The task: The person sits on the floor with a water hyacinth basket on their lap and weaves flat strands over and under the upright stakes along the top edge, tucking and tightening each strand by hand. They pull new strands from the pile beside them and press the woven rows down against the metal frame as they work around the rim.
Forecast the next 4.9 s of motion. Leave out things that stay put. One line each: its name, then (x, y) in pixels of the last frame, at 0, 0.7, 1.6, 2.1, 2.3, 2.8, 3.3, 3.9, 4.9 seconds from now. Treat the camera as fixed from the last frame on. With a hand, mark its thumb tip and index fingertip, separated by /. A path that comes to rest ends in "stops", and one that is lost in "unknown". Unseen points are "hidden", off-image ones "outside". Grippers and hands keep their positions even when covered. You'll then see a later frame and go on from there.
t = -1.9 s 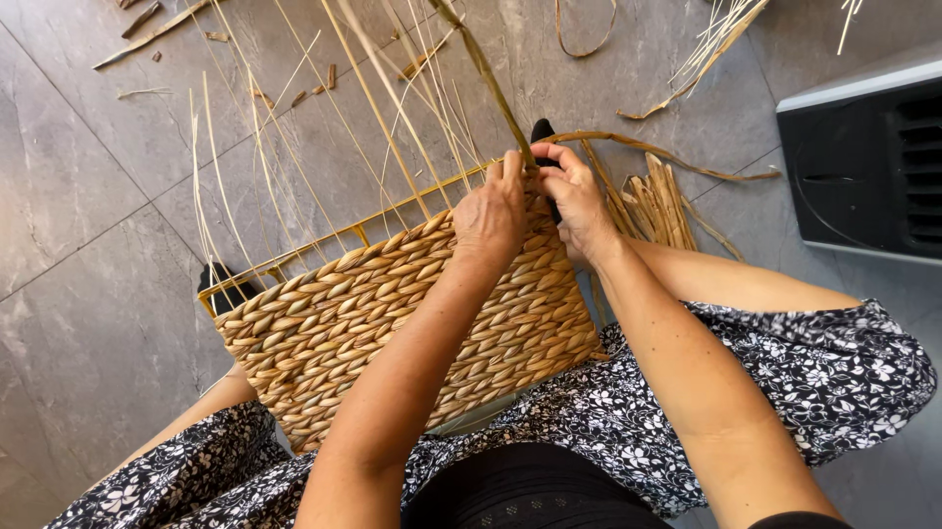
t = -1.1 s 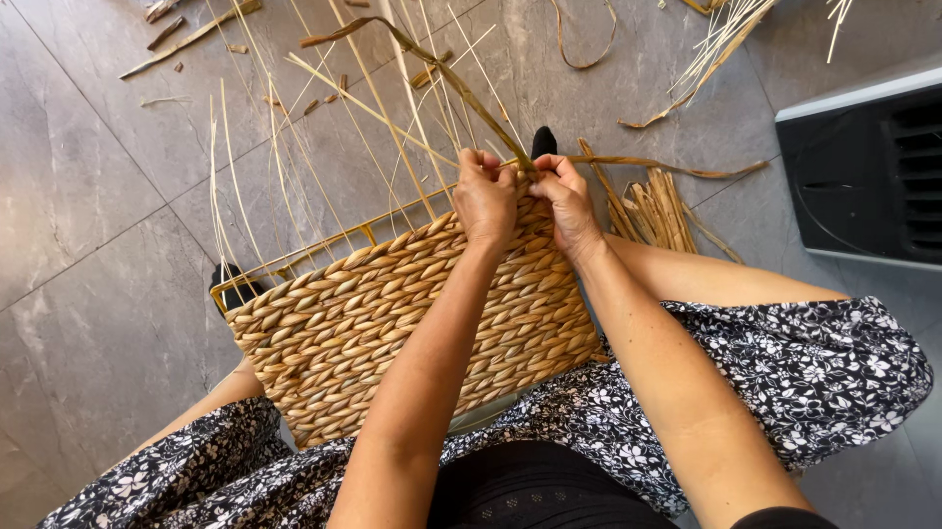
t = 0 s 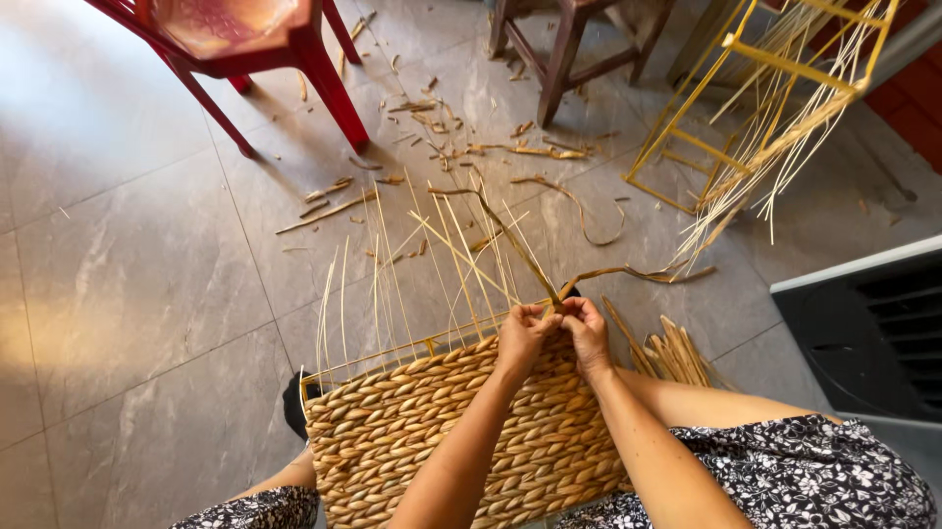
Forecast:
woven water hyacinth basket with yellow metal frame: (464, 438) (467, 422) (454, 459) (450, 450) (450, 457) stops
greenish-brown water hyacinth strand: (503, 231) (505, 218) (489, 255) (490, 255) (488, 260) (470, 265) (471, 268) (460, 266) (445, 363)
long tan water hyacinth strand: (633, 272) (626, 281) (358, 420) (377, 412) (379, 422) (525, 347) outside stops
left hand: (560, 308)/(544, 302) (528, 309)/(535, 314) (286, 450)/(314, 429) (526, 370)/(528, 345) (535, 342)/(528, 339) (538, 346)/(541, 348) (550, 321)/(541, 333) (520, 334)/(524, 311) (539, 387)/(541, 341)
right hand: (558, 309)/(560, 296) (561, 302)/(563, 290) (572, 341)/(572, 323) (577, 333)/(567, 319) (572, 339)/(562, 319) (553, 334)/(550, 325) (565, 325)/(558, 323) (555, 333)/(547, 325) (562, 319)/(560, 311)

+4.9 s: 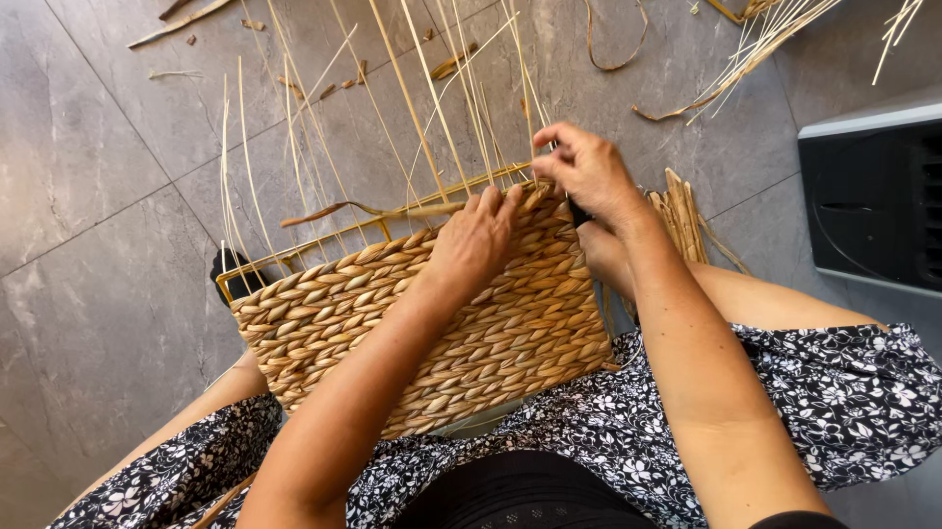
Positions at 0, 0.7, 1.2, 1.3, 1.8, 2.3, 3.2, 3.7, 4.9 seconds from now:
greenish-brown water hyacinth strand: (405, 212) (379, 213) (379, 213) (379, 213) (382, 237) (474, 221) (429, 112) (433, 107) (371, 231)
long tan water hyacinth strand: (228, 500) (332, 149) (309, 112) (245, 141) (311, 223) (328, 259) (324, 263) (324, 263) (342, 256)
left hand: (510, 234)/(515, 184) (506, 185)/(500, 179) (465, 127)/(501, 145) (468, 145)/(509, 149) (480, 207)/(468, 189) (456, 214)/(438, 203) (489, 180)/(494, 164) (494, 188)/(504, 192) (475, 211)/(470, 197)
right hand: (540, 158)/(539, 147) (521, 178)/(521, 165) (529, 170)/(523, 168) (525, 171)/(515, 165) (521, 176)/(520, 169) (523, 170)/(526, 166) (512, 175)/(514, 167) (508, 173)/(507, 168) (528, 158)/(523, 158)

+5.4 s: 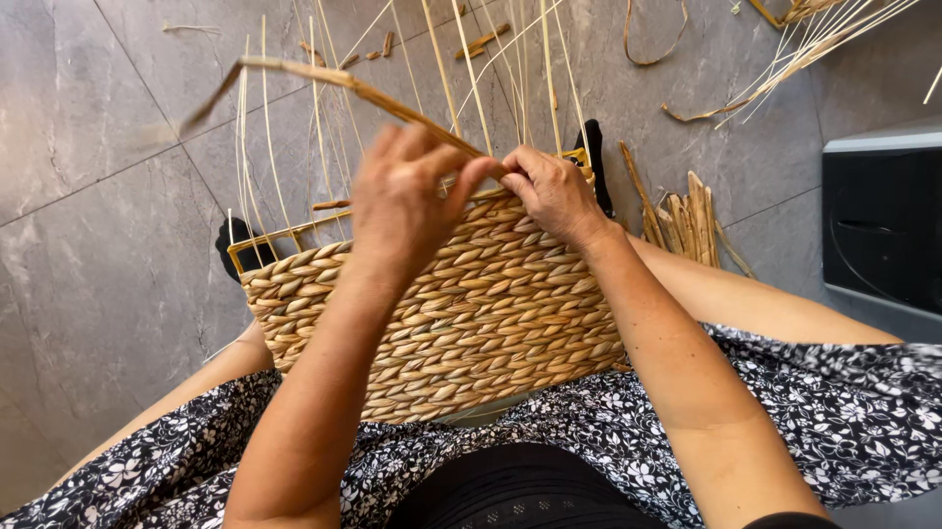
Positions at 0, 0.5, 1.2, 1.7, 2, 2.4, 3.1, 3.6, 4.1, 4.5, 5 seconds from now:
greenish-brown water hyacinth strand: (336, 204) (336, 204) (479, 214) (498, 199) (475, 203) (428, 120) (402, 173) (455, 210) (479, 200) (456, 198) (418, 200)
long tan water hyacinth strand: (339, 79) (467, 72) (309, 222) (315, 240) (314, 222) (305, 210) (304, 232) (305, 245) (316, 233) (306, 231) (312, 211)
left hand: (484, 170)/(464, 166) (449, 104)/(477, 131) (452, 207)/(437, 199) (477, 208)/(476, 195) (458, 189)/(462, 184) (481, 187)/(463, 189) (480, 201)/(479, 178) (426, 217)/(413, 210) (458, 207)/(462, 192) (433, 200)/(425, 206) (426, 173)/(423, 170)
right hand: (505, 174)/(508, 167) (520, 165)/(511, 162) (503, 176)/(506, 173) (516, 161)/(514, 154) (498, 193)/(489, 174) (495, 176)/(497, 169) (487, 181)/(485, 173) (491, 176)/(494, 175) (504, 162)/(497, 158) (473, 194)/(469, 187) (476, 199)/(475, 188)

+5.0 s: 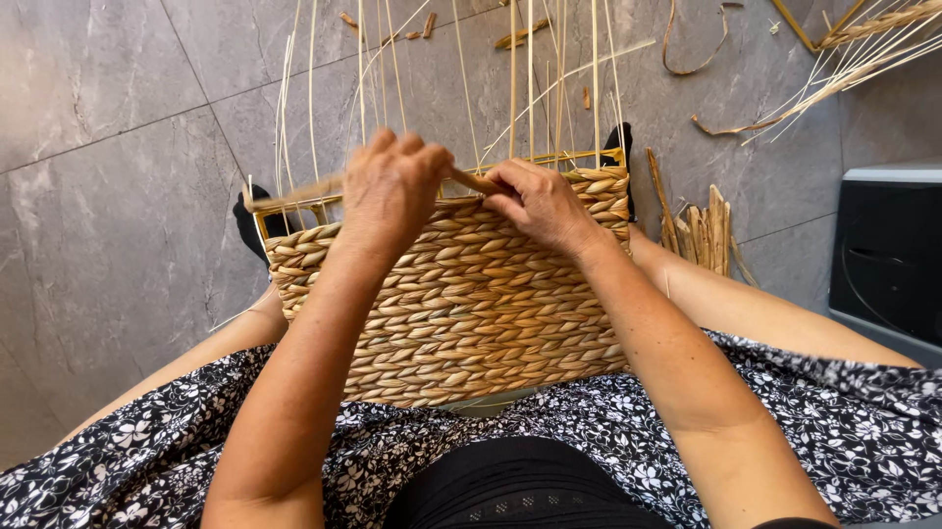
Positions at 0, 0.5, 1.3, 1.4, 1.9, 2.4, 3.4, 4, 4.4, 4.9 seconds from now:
greenish-brown water hyacinth strand: (432, 188) (391, 188) (430, 198) (433, 199) (457, 205) (474, 200) (446, 155) (435, 203) (403, 203) (403, 203)
long tan water hyacinth strand: (331, 187) (413, 86) (231, 238) (263, 247) (336, 248) (347, 246) (351, 245) (423, 221) (388, 225) (388, 225)
left hand: (447, 161)/(444, 158) (485, 173)/(480, 184) (476, 171)/(491, 138) (482, 176)/(473, 128) (433, 214)/(429, 207) (451, 196)/(449, 193) (474, 191)/(471, 184) (415, 204)/(407, 204) (350, 187)/(344, 178) (348, 190)/(344, 183)
right hand: (492, 193)/(492, 182) (511, 174)/(503, 162) (489, 176)/(484, 168) (488, 180)/(482, 173) (492, 171)/(497, 169) (499, 174)/(495, 166) (480, 172)/(480, 167) (473, 173)/(475, 168) (601, 105)/(595, 104) (690, 211)/(702, 217)

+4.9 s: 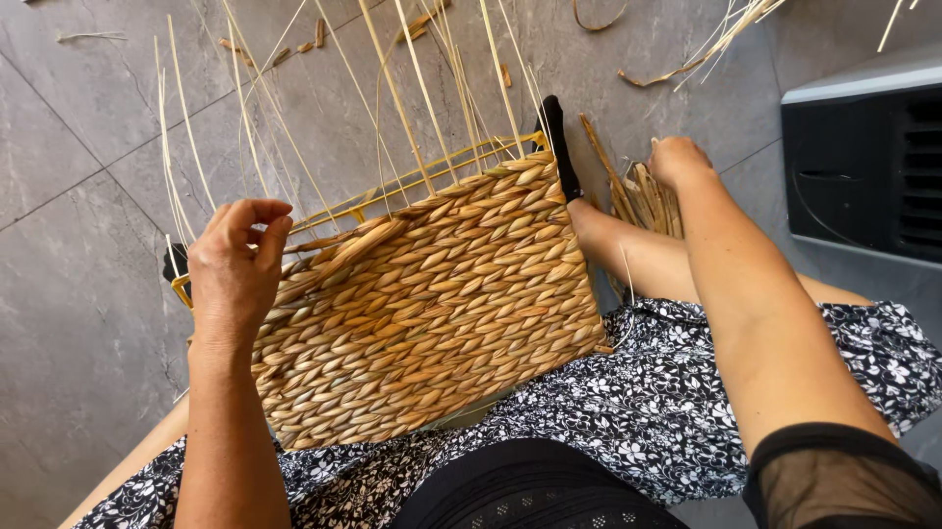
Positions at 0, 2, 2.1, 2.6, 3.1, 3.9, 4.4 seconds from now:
woven water hyacinth basket with yellow metal frame: (405, 294) (423, 274) (429, 269) (437, 283) (437, 282) (437, 281) (436, 274)
long tan water hyacinth strand: (346, 257) (346, 257) (346, 257) (318, 253) (313, 253) (315, 274) (290, 247)
pale yellow water hyacinth strand: hidden hidden outside (259, 294) (261, 291) (248, 275) (248, 277)
right hand: (647, 154)/(660, 157) (449, 119)/(438, 113) (439, 141)/(432, 123) (468, 175)/(469, 174) (470, 189)/(471, 182) (432, 146)/(435, 148) (425, 179)/(416, 160)

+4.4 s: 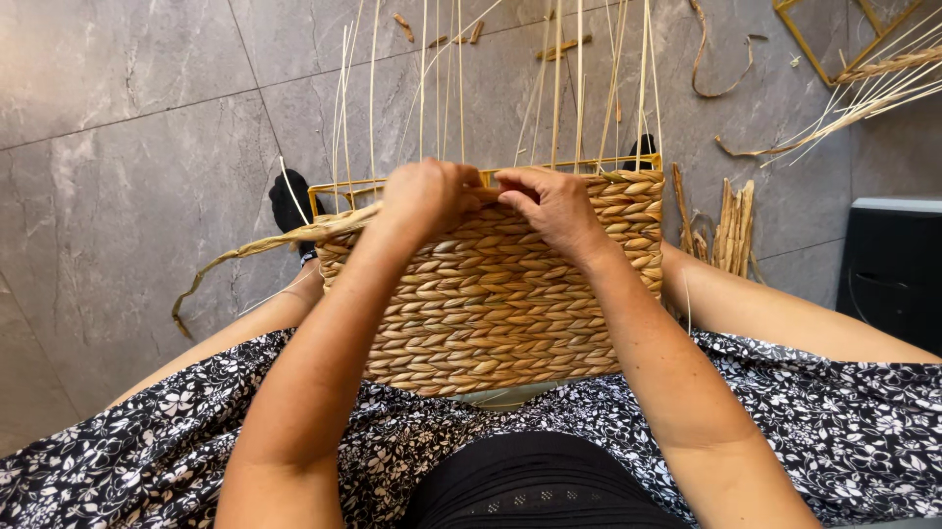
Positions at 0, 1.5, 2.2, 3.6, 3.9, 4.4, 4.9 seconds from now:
greenish-brown water hyacinth strand: hidden hidden hidden (553, 218) (602, 164) (565, 145) (524, 155)
long tan water hyacinth strand: (361, 217) (384, 149) (497, 80) (469, 186) (449, 188) (444, 193) (411, 190)
pale yellow water hyacinth strand: (316, 232) (330, 261) (336, 272) (327, 278) stops
left hand: (476, 204)/(472, 188) (483, 203)/(477, 192) (482, 181)/(478, 175) (467, 187)/(457, 190) (448, 166)/(435, 185) (412, 166)/(412, 170) (355, 164)/(366, 172)
right hand: (501, 194)/(498, 175) (500, 173)/(502, 163) (501, 195)/(493, 189) (492, 176)/(500, 169) (532, 136)/(537, 141) (641, 117)/(617, 122) (683, 115)/(660, 115)

